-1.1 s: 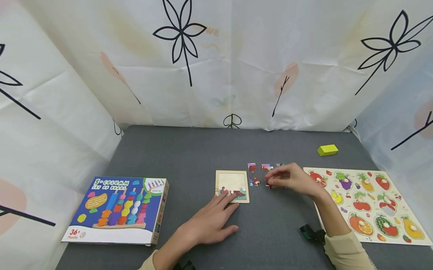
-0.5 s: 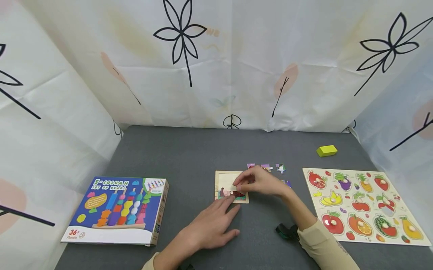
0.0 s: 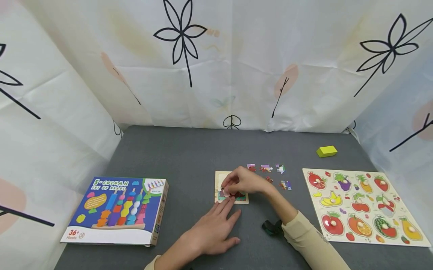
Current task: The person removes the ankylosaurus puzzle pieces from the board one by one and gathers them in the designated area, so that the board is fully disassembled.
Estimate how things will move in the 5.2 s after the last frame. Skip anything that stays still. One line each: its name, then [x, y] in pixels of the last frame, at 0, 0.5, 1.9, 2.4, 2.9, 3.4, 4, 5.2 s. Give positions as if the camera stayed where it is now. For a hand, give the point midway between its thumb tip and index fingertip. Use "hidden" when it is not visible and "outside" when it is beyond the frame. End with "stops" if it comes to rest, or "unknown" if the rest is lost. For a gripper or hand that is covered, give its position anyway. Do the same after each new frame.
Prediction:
green-edged corner puzzle piece: [221, 196] [222, 196] [256, 201] stops
right hand: [224, 191] [221, 192] [257, 196] [256, 198] [255, 196] [243, 195] [230, 194] [236, 195]

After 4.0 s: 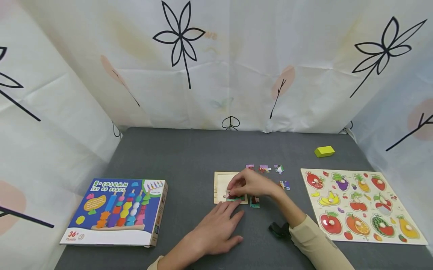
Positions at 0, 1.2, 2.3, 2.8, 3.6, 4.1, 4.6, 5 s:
red, white and green puzzle piece: [232, 197] [237, 197] [271, 203] stops
right hand: [229, 194] [235, 195] [268, 202] [270, 201] [259, 195] [244, 196] [240, 194] [241, 193]

